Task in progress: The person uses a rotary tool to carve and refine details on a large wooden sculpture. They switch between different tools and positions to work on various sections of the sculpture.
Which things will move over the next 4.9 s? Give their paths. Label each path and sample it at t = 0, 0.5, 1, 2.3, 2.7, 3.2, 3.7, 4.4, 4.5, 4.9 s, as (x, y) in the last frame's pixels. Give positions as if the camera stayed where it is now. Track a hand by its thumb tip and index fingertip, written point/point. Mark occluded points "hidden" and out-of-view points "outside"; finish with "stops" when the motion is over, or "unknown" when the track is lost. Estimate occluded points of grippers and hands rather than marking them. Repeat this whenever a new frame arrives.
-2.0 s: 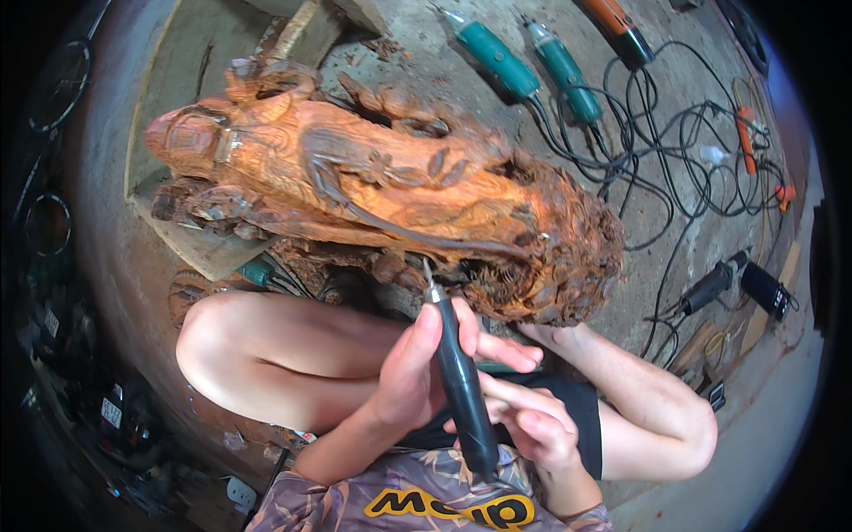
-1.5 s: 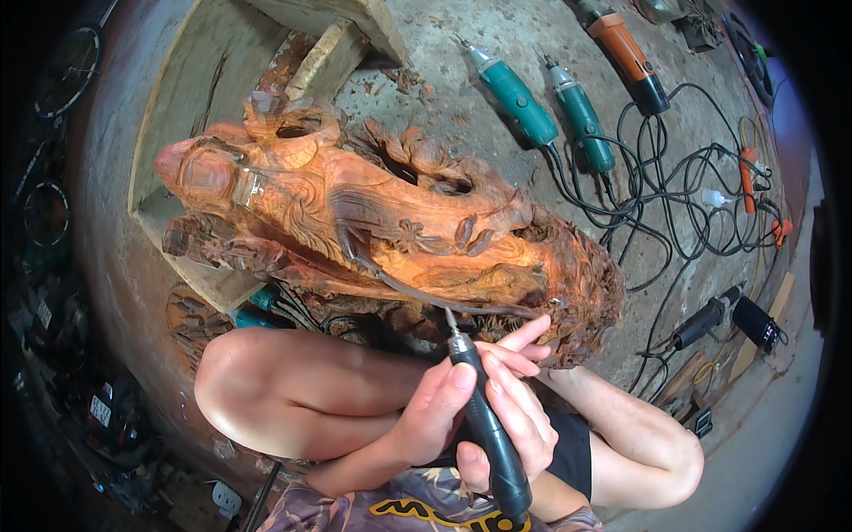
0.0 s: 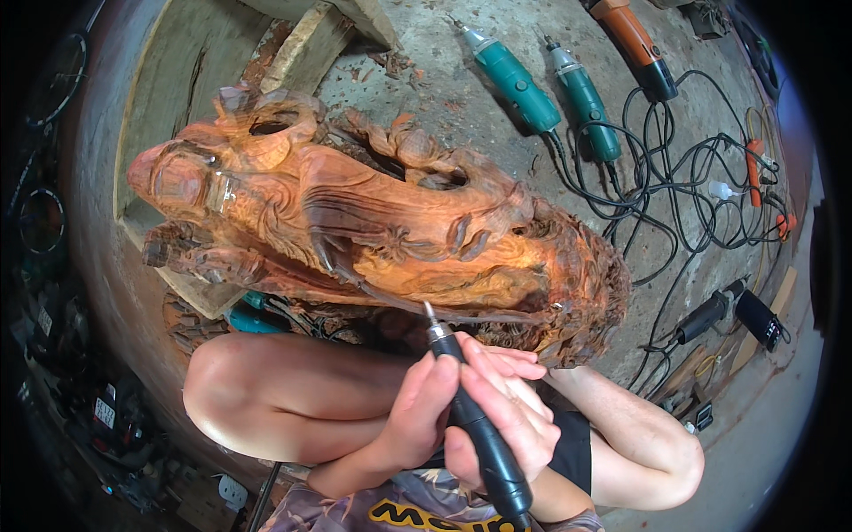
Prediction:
black handheld rotary carving tool: (475, 420) (477, 424) (491, 419) (507, 403) (491, 412) (453, 412) (463, 420) (479, 416) (477, 416) (526, 411)
left hand: (436, 361)/(505, 364) (447, 367)/(516, 375) (461, 361)/(527, 369) (471, 364)/(547, 353) (461, 369)/(537, 369) (420, 382)/(503, 380) (433, 385)/(513, 383) (457, 374)/(529, 375) (450, 378)/(521, 375) (512, 368)/(560, 371)
right hand: (442, 428)/(463, 363) (453, 423)/(467, 372) (466, 420)/(483, 365) (489, 426)/(497, 351) (470, 421)/(480, 367) (446, 414)/(447, 373) (443, 426)/(455, 376) (459, 429)/(477, 372) (452, 430)/(472, 371) (502, 428)/(527, 370)

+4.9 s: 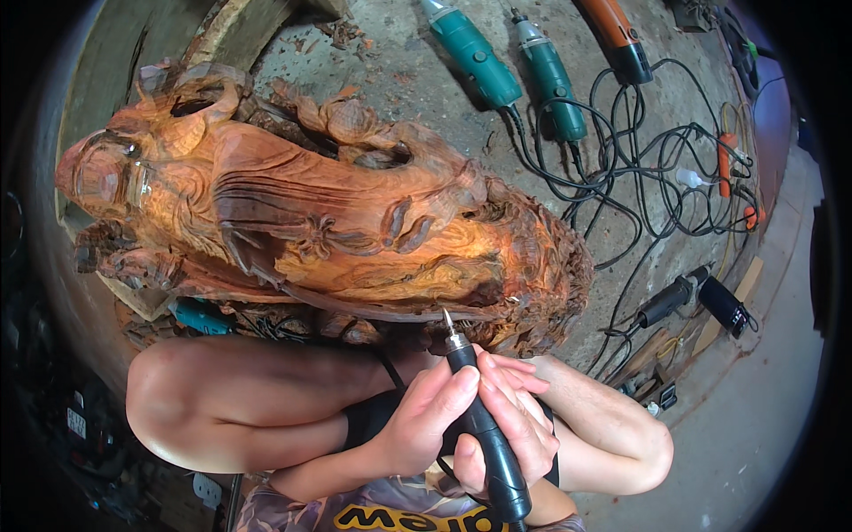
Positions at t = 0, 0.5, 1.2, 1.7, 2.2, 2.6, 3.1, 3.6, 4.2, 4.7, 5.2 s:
black handheld rotary carving tool: (482, 419) (454, 426) (430, 421) (454, 414) (445, 419) (474, 415) (500, 416) (512, 412) (519, 408) (514, 405) (511, 415)
left hand: (463, 373)/(519, 370) (431, 382)/(494, 382) (413, 394)/(473, 375) (447, 379)/(485, 371) (437, 386)/(481, 381) (466, 372)/(503, 366) (493, 367)/(521, 375) (507, 363)/(526, 373) (510, 360)/(526, 367) (511, 359)/(528, 369) (490, 375)/(526, 368)
right hand: (456, 437)/(481, 374) (433, 428)/(450, 380) (409, 433)/(431, 383) (429, 436)/(458, 378) (424, 433)/(449, 384) (450, 433)/(481, 373) (471, 424)/(505, 374) (490, 431)/(520, 367) (501, 430)/(527, 365) (496, 429)/(522, 364) (491, 429)/(510, 372)

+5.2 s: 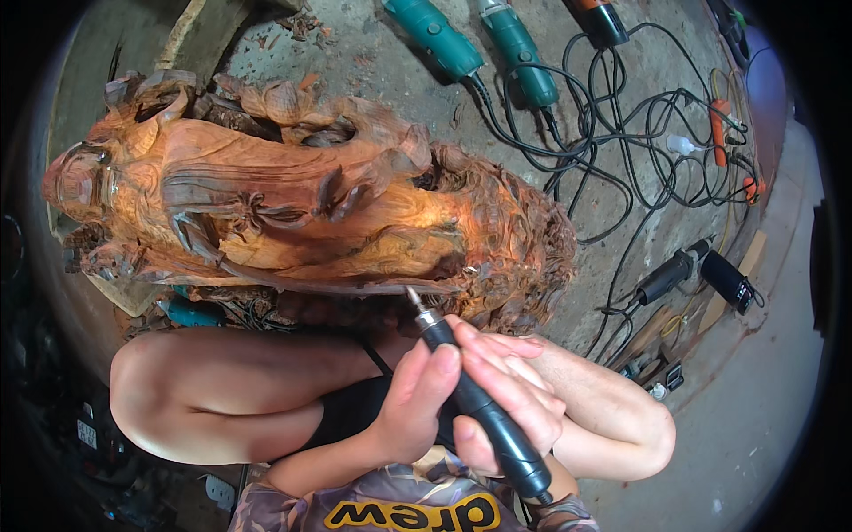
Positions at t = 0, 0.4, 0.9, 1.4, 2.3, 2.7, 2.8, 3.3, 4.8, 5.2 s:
black handheld rotary carving tool: (475, 399) (480, 394) (486, 393) (504, 387) (412, 411) (495, 379) (500, 374) (463, 392) (361, 356) (357, 340)
left hand: (448, 354)/(497, 348) (450, 338)/(502, 342) (446, 338)/(511, 338) (471, 333)/(536, 334) (363, 356)/(458, 345) (440, 332)/(518, 314) (441, 335)/(521, 304) (392, 355)/(513, 321) (311, 332)/(391, 291) (321, 309)/(374, 268)
right hand: (454, 415)/(469, 350) (458, 401)/(473, 339) (464, 401)/(470, 335) (481, 398)/(491, 329) (388, 404)/(379, 350) (466, 401)/(466, 322) (472, 411)/(466, 320) (449, 437)/(454, 339) (372, 408)/(340, 322) (363, 383)/(332, 299)

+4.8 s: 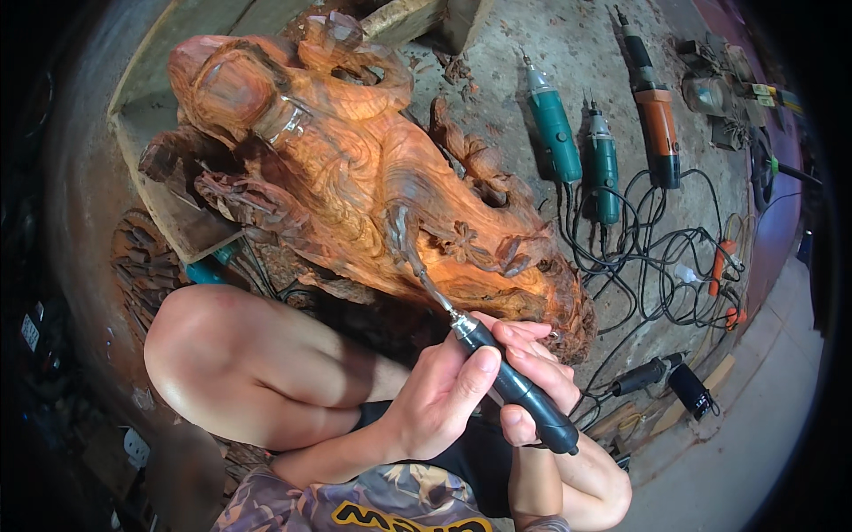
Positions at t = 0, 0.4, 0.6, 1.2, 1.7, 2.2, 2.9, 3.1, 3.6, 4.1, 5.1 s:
black handheld rotary carving tool: (507, 376) (502, 365) (501, 364) (501, 362) (502, 362) (480, 404) (397, 385) (390, 382) (391, 377) (393, 375) (442, 397)
left hand: (489, 353)/(523, 335) (484, 336)/(510, 315) (484, 334)/(510, 315) (480, 331)/(509, 313) (480, 330)/(511, 310) (479, 363)/(503, 380) (413, 345)/(419, 373) (410, 340)/(414, 369) (410, 338)/(416, 363) (413, 343)/(420, 364) (465, 366)/(462, 389)
right hand: (497, 417)/(503, 349) (498, 397)/(499, 331) (496, 394)/(497, 329) (495, 392)/(493, 326) (498, 393)/(495, 327) (452, 439)/(483, 413) (387, 427)/(361, 400) (385, 421)/(356, 391) (385, 417)/(359, 392) (385, 411)/(365, 384) (429, 430)/(409, 404)

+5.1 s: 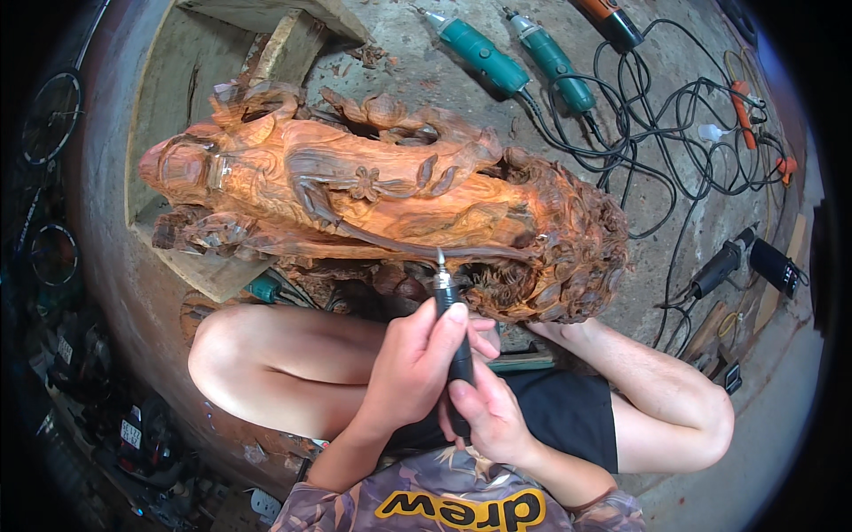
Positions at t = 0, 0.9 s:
black handheld rotary carving tool: (454, 346) (475, 340)
left hand: (455, 304)/(472, 331) (479, 309)/(489, 329)
right hand: (451, 384)/(434, 365) (465, 370)/(456, 350)

